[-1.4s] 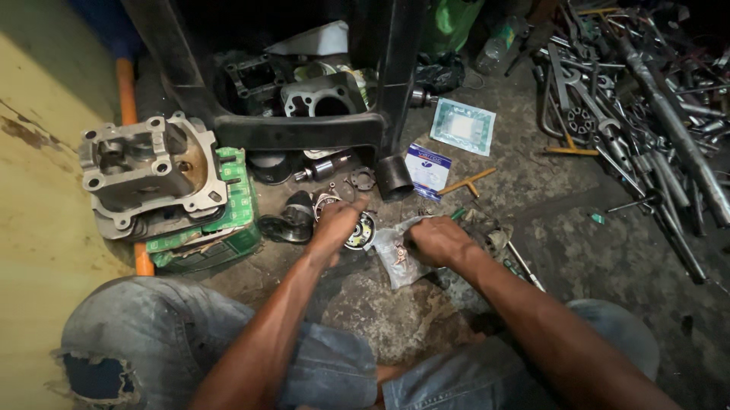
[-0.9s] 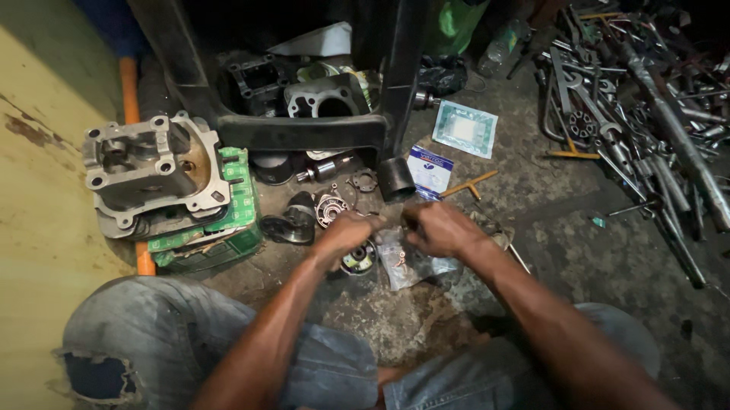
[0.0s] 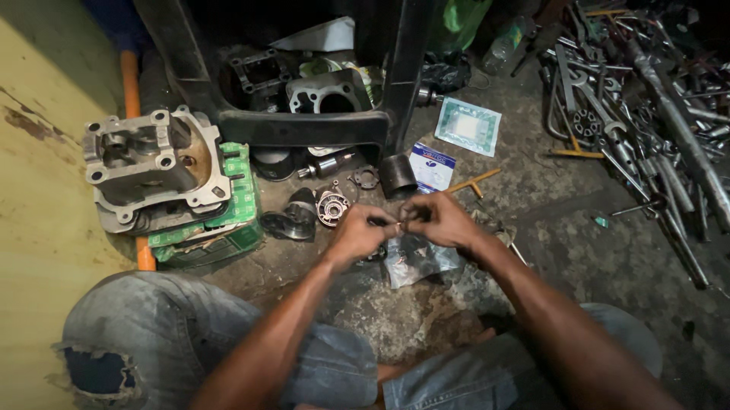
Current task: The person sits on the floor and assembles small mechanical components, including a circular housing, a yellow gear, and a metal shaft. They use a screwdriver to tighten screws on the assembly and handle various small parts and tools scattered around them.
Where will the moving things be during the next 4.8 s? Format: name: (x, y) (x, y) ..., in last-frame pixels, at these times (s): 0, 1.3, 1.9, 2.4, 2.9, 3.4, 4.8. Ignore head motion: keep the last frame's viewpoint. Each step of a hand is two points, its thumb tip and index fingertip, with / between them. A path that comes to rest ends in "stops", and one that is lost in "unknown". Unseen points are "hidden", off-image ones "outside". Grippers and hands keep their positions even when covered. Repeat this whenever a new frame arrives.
left hand: (396, 232)/(392, 228) (396, 231)/(399, 223) (396, 223)/(396, 216) (398, 223)/(397, 216) (395, 218)/(395, 209) (397, 224)/(399, 210) (399, 224)/(399, 218)
right hand: (404, 227)/(399, 220) (408, 213)/(402, 213) (405, 219)/(402, 215) (406, 220)/(406, 217) (402, 214)/(401, 213) (407, 213)/(402, 202) (408, 225)/(404, 216)

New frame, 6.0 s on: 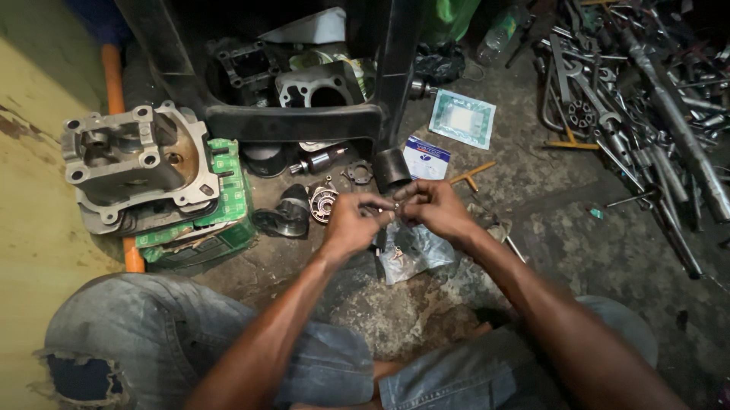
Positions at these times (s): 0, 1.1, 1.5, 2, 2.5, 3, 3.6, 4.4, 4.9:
round metal housing with yellow insert: (369, 246) (369, 246) (369, 246) (369, 246) (361, 220) (371, 212) (372, 216) (373, 212) (377, 209)
left hand: (391, 217)/(391, 208) (386, 208)/(387, 205) (390, 214)/(390, 206) (386, 217)/(390, 213) (356, 186)/(372, 200) (378, 218)/(379, 191) (379, 222)/(385, 194) (381, 218)/(382, 189) (385, 222)/(387, 195)

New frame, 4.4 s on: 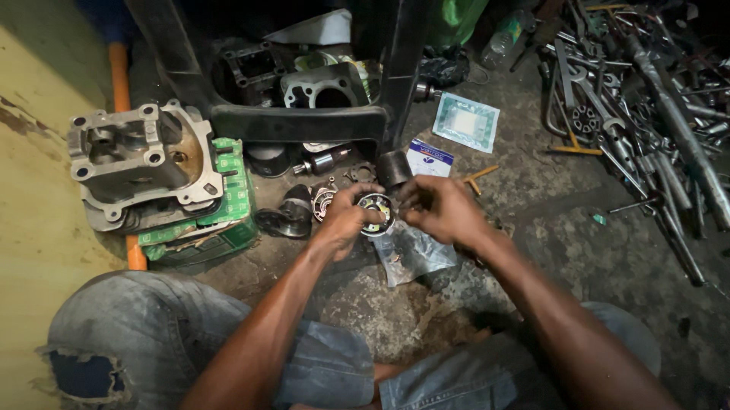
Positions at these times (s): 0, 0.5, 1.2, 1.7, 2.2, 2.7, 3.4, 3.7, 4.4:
round metal housing with yellow insert: (375, 214) (379, 211) (376, 209) (380, 212) (387, 210) (387, 226) (381, 225) stops
left hand: (383, 220)/(384, 191) (387, 224)/(389, 197) (386, 216)/(384, 187) (390, 221)/(390, 193) (392, 224)/(390, 197) (392, 233)/(406, 203) (388, 229)/(398, 201) stops
right hand: (408, 218)/(403, 200) (400, 225)/(398, 198) (407, 209)/(407, 190) (407, 222)/(406, 190) (402, 224)/(399, 189) (403, 225)/(399, 179) (403, 222)/(395, 189) (404, 226)/(394, 192) (402, 228)/(392, 195)

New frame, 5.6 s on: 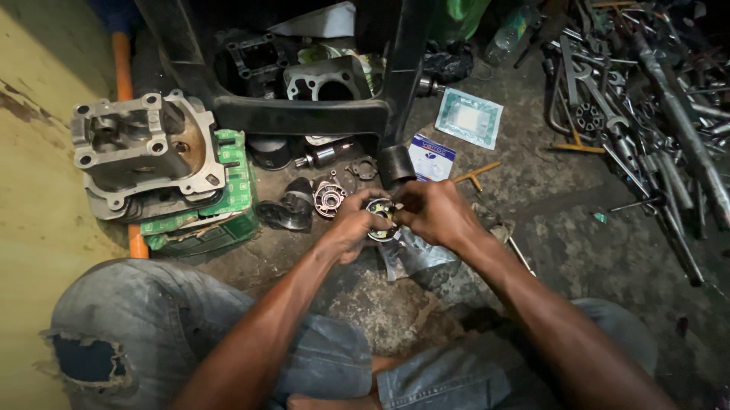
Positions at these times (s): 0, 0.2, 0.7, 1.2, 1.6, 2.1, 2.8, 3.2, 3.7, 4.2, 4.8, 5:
round metal housing with yellow insert: (382, 219) (380, 218) (384, 224) (385, 218) (384, 220) (380, 218) (379, 222) (366, 205) stops
green-handled screwdriver: hidden hidden hidden hidden hidden hidden hidden (457, 212) (437, 207) (414, 201) stops
left hand: (388, 224)/(391, 198) (387, 224)/(391, 199) (393, 233)/(399, 206) (393, 225)/(397, 198) (393, 228)/(402, 201) (387, 225)/(401, 193) (386, 225)/(393, 198) (373, 212)/(382, 186) stops
right hand: (403, 218)/(399, 201) (404, 219)/(399, 203) (408, 228)/(401, 214) (409, 222)/(404, 213) (405, 223)/(399, 199) (409, 219)/(404, 186) (401, 219)/(391, 203) (471, 203)/(462, 188) (470, 215)/(472, 203) (418, 212)/(412, 203) (427, 204)/(419, 197) (425, 208)/(416, 200)

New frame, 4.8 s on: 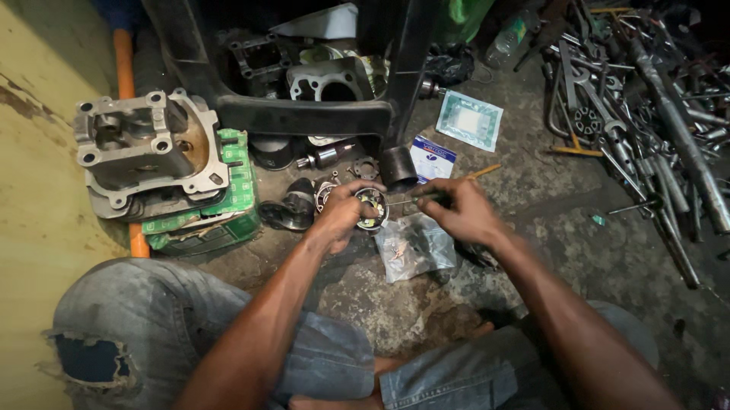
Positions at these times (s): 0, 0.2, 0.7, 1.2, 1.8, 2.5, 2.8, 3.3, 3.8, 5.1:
green-handled screwdriver: (417, 199) (415, 201) (415, 204) (402, 210) (404, 210) (394, 214) (403, 212) (393, 208) (391, 205) (394, 211)
right hand: (428, 205)/(419, 199) (425, 209)/(416, 201) (422, 208)/(415, 201) (409, 222)/(409, 210) (409, 218)/(416, 207) (402, 216)/(403, 210) (408, 220)/(415, 203) (396, 213)/(413, 205) (399, 206)/(409, 203) (403, 217)/(408, 217)

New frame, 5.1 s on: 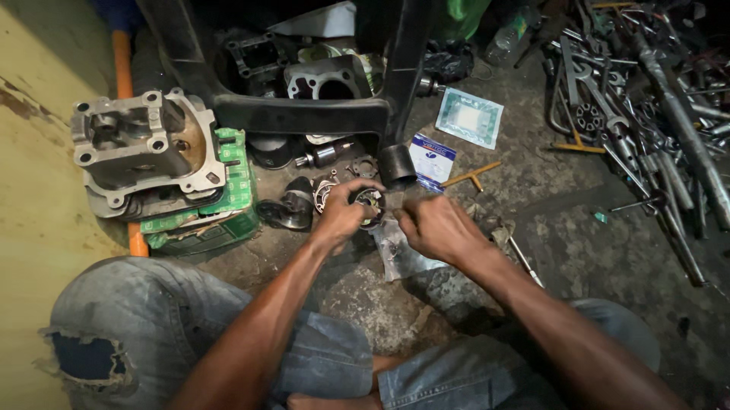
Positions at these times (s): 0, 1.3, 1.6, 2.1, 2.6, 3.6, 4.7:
right hand: (402, 215)/(408, 215) (397, 213)/(396, 177) (404, 213)/(403, 183) (404, 208)/(404, 172) (399, 208)/(401, 154) (404, 213)/(403, 177) (397, 217)/(406, 210)

